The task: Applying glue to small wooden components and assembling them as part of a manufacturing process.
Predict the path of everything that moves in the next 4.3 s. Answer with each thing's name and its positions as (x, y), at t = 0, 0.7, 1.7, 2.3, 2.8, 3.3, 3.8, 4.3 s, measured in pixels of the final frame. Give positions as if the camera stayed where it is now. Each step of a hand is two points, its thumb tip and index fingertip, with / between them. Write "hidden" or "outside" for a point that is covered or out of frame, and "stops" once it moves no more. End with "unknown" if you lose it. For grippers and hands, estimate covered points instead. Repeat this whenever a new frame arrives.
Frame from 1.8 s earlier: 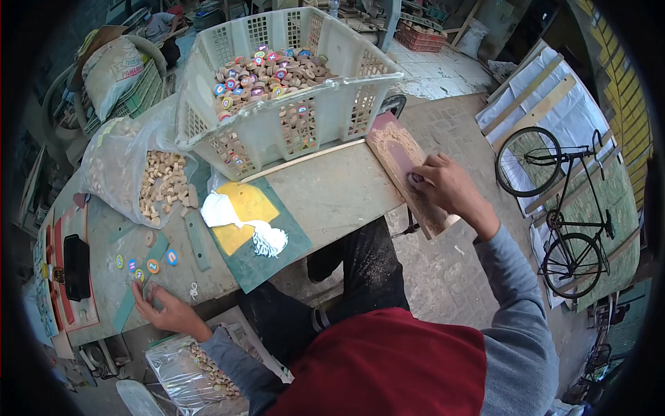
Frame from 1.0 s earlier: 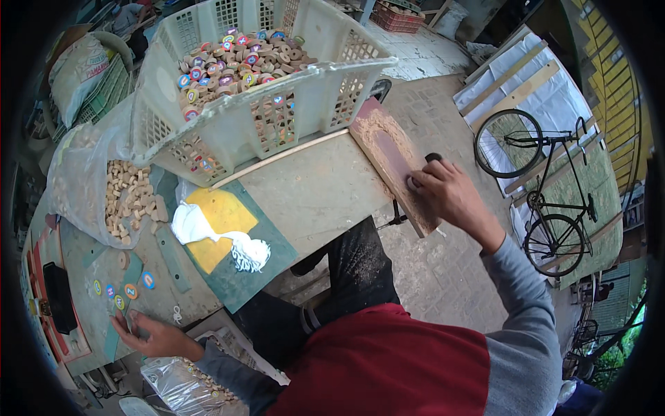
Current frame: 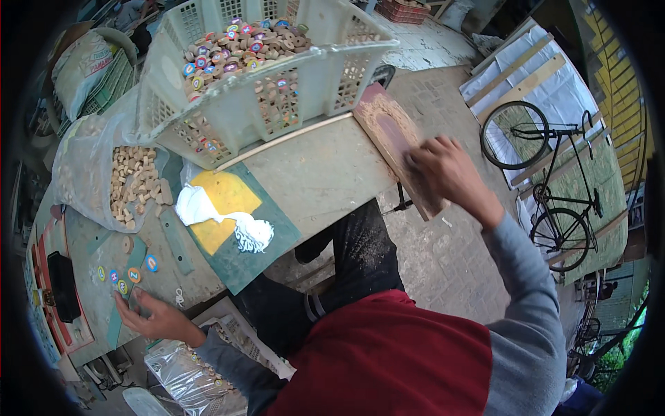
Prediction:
purple-faced wooden letter disc: (412, 159) (404, 143) (425, 155) (142, 238) (127, 259) stops
left hand: (132, 291)/(116, 291) (132, 286)/(116, 287) (139, 287)/(119, 284) (149, 284)/(124, 278) (149, 280)/(131, 274) (151, 289)/(134, 283) stops
right hand: (420, 165)/(414, 157) (413, 147)/(404, 136) (434, 154)/(429, 141) (144, 242)/(134, 233) outside (249, 34)/(256, 37) (257, 63)/(262, 40) (269, 52)/(261, 46)

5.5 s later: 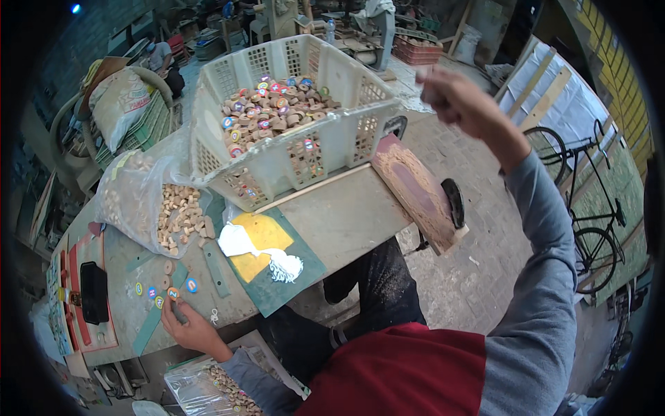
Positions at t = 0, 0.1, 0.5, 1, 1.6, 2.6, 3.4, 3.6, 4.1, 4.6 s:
orange-faced wooden letter disc: (427, 96) (426, 143) (418, 183) (409, 187) (412, 177) (398, 170) (425, 206) (398, 169) (397, 167) (402, 170)
right hand: (419, 72)/(418, 85) (419, 127)/(421, 140) (421, 176)/(413, 174) (417, 187)/(411, 182) (417, 182)/(416, 177) (404, 173)/(400, 167) (428, 212)/(426, 204) (400, 172)/(401, 167) (402, 172)/(400, 166) (406, 174)/(404, 167)

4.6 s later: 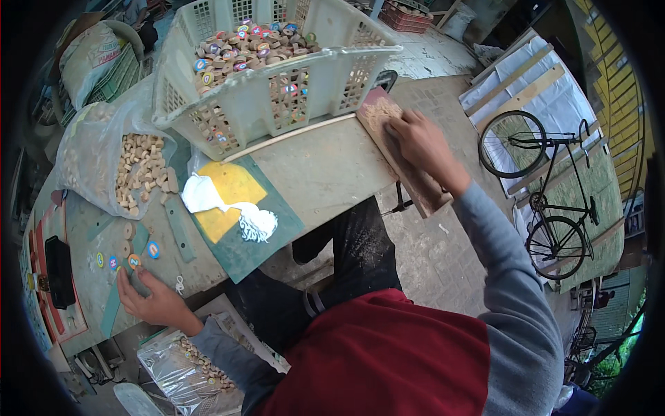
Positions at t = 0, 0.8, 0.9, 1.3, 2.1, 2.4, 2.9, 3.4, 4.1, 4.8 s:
orange-faced wooden letter disc: (391, 128) (184, 224) (145, 226) (138, 239) stops
green-faced wooden letter disc: hidden hidden hidden hidden hidden (283, 37) (377, 40) (409, 140) (404, 149) (389, 125)
right hand: (395, 132)/(393, 125) (188, 230)/(186, 217) (149, 236)/(144, 223) (153, 66)/(148, 60) (309, 62)/(314, 60) (290, 45)/(286, 42) (399, 40)/(374, 30) (406, 146)/(414, 140) (408, 155)/(402, 144) (391, 128)/(388, 118)

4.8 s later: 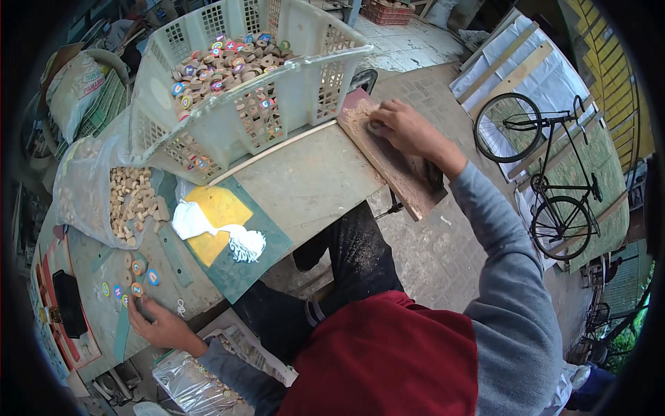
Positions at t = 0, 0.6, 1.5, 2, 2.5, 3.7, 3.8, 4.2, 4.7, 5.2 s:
green-faced wooden letter disc: (375, 125) (391, 148) (372, 123) (372, 126) (370, 122) (392, 143) (410, 167) (276, 182) (201, 216) (151, 242)
right hand: (377, 128)/(373, 119) (395, 155)/(393, 148) (381, 137)/(380, 131) (377, 134)/(373, 125) (375, 129)/(373, 122) (394, 149)/(391, 140) (417, 171)/(408, 160) (282, 200)/(267, 182) (145, 250)/(129, 242) (259, 56)/(260, 56)

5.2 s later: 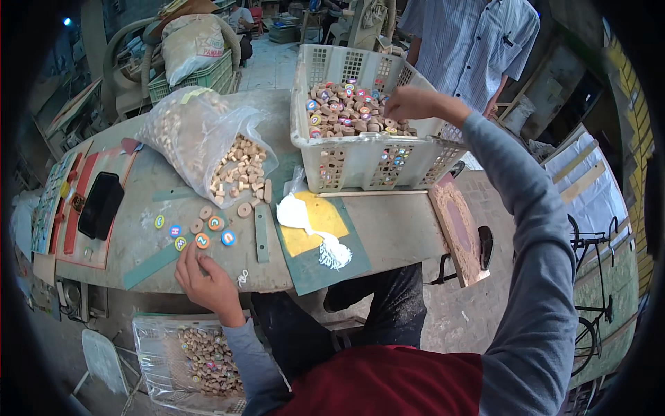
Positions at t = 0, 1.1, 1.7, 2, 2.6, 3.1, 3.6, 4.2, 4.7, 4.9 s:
wooden disc with center hole: hidden (471, 189) (456, 226) (459, 243) (457, 247) (459, 248) (461, 251) (480, 253) (473, 220) (446, 220)
right hand: (391, 117)/(390, 117) (478, 200)/(474, 188) (462, 230)/(462, 224) (463, 245)/(462, 241) (461, 254)/(462, 248) (463, 252)/(463, 247) (464, 257)/(464, 250) (481, 256)/(480, 246) (487, 224)/(471, 207) (463, 222)/(446, 207)

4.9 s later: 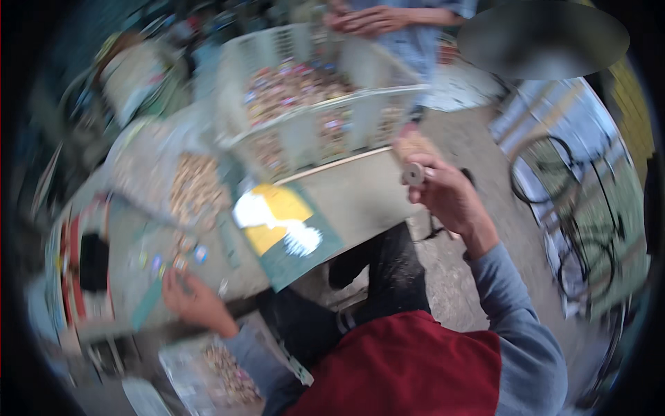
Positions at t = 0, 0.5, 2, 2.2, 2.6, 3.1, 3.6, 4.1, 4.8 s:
wooden disc with center hole: (414, 174) (195, 223) (211, 220) stops
wooden letter disc: hidden hidden (327, 47) (422, 101) (440, 179) (443, 187) (437, 178) (425, 177) (453, 183)
right hand: (430, 173)/(408, 160) (210, 233)/(203, 222) (337, 59)/(342, 51) (427, 103)/(434, 99) (443, 181)/(447, 176) (445, 191)/(444, 183) (440, 182)/(436, 176) (429, 178)/(428, 174) (453, 182)/(450, 176)

